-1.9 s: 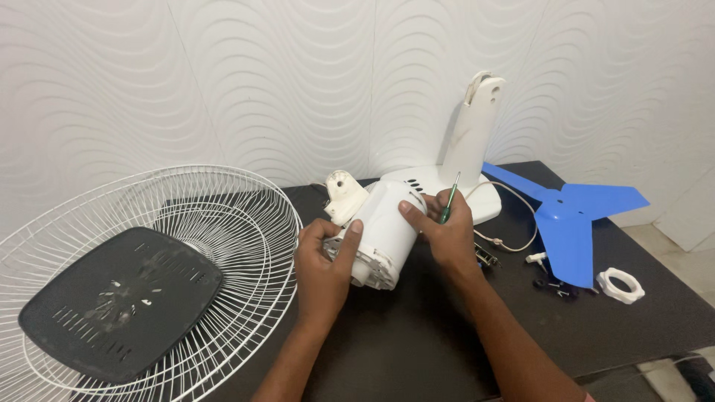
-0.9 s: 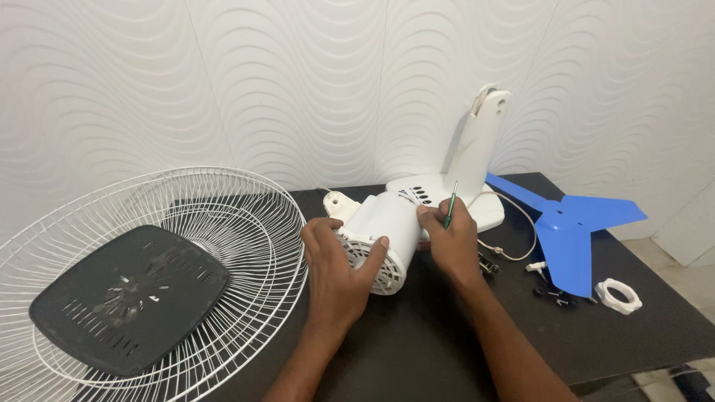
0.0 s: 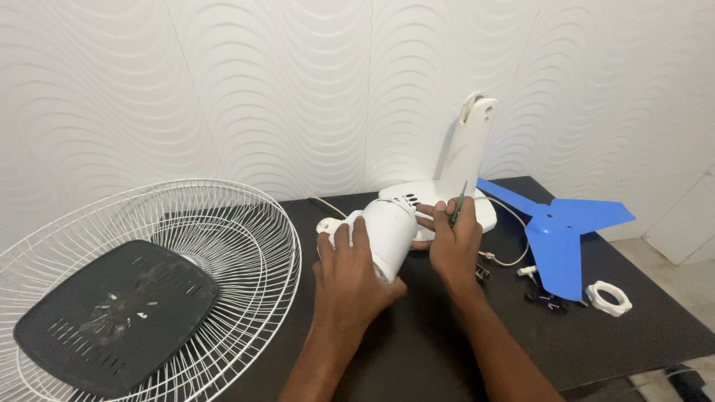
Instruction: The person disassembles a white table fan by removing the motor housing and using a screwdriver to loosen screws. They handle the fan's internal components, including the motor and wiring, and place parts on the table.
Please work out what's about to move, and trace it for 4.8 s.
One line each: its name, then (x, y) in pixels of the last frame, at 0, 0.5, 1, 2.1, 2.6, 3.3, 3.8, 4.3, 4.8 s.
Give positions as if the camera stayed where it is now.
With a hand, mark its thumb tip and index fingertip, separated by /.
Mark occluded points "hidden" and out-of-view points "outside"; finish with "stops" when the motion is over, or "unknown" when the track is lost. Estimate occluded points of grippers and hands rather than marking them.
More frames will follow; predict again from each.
white fan motor housing: (382, 237) (380, 232) (355, 203) (370, 209) (376, 226) (377, 235) (374, 249) (376, 247) (380, 230)
green-handled screwdriver: (458, 207) (478, 212) (427, 216) (424, 198) (432, 195) (427, 196) (428, 204) stops
left hand: (394, 279)/(357, 215) (392, 260)/(355, 220) (325, 206)/(342, 214) (373, 242)/(362, 219) (392, 282)/(359, 204) (387, 287)/(359, 207) (383, 289)/(355, 210) (383, 286)/(359, 210) (403, 264)/(349, 214)
right hand: (443, 201)/(444, 209) (461, 195)/(467, 198) (413, 208)/(407, 218) (414, 224)/(414, 216) (424, 229)/(422, 205) (424, 227)/(416, 208) (421, 231)/(413, 215) (424, 228)/(415, 214) (426, 212)/(414, 209)

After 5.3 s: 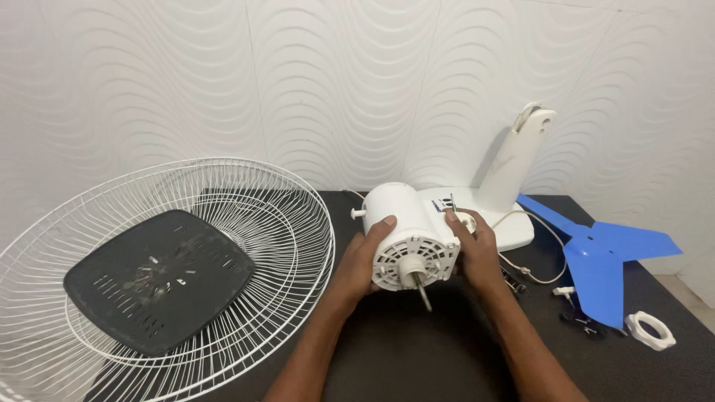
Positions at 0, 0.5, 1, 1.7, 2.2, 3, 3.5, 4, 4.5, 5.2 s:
white fan motor housing: (406, 237) (403, 236) (394, 229) (318, 174) (262, 196) (280, 204) stops
green-handled screwdriver: (455, 209) (453, 209) hidden hidden hidden (476, 201) (566, 204) (541, 204) (567, 204) (552, 209)
white fan base with stand: (494, 194) (494, 194) (494, 194) (494, 194) (494, 194) (494, 194) (494, 192) (472, 192) (470, 149) (454, 167)
left hand: (389, 218)/(402, 239) (398, 223)/(384, 221) (406, 228)/(369, 205) (326, 169)/(312, 168) (260, 200)/(264, 211) (370, 190)/(357, 170) (493, 205)/(460, 185) (496, 171)/(469, 163) (445, 122)/(440, 121) (406, 133)/(445, 138)
right hand: (450, 214)/(444, 215) (444, 215)/(443, 215) (438, 220)/(438, 219) (370, 168)/(371, 178) (303, 198)/(315, 188) (460, 201)/(455, 202) (530, 200)/(536, 210) (495, 217)/(505, 214) (530, 205)/(521, 228) (497, 212)/(504, 220)

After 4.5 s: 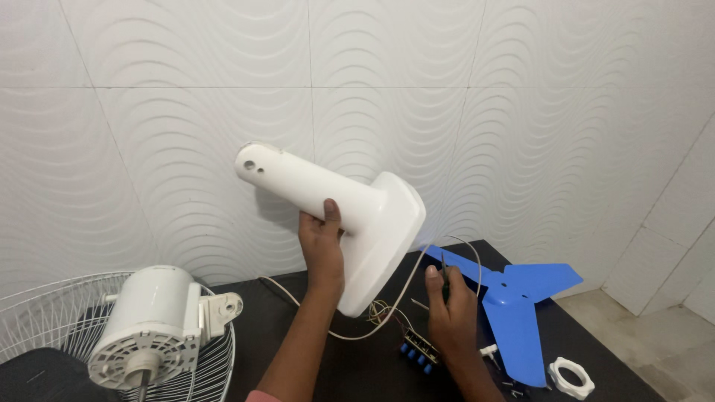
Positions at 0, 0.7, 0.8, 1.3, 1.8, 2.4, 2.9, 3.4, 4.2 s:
green-handled screwdriver: (445, 278) (427, 289) (425, 292) (432, 301) (433, 293) (466, 348) (461, 347) outside outside
white fan base with stand: (360, 221) (347, 243) (355, 256) (343, 272) (330, 305) (322, 309) (315, 313) (299, 296) (306, 301)
blue-button switch assembly with wiring: (419, 351) (419, 351) (419, 351) (419, 351) (419, 351) (419, 351) (419, 351) (427, 329) (476, 106)
left hand: (329, 199)/(332, 194) (290, 216)/(337, 211) (296, 211)/(346, 210) (317, 275)/(317, 258) (282, 301)/(292, 291) (277, 303)/(287, 291) (270, 301)/(281, 301) (244, 297)/(259, 290) (255, 296)/(268, 291)
right hand: (433, 267)/(432, 290) (403, 280)/(412, 286) (400, 283)/(416, 289) (403, 290)/(421, 298) (448, 274)/(430, 296) (464, 346)/(473, 326) (456, 347)/(469, 335) (415, 315)/(417, 303) (502, 74)/(474, 80)

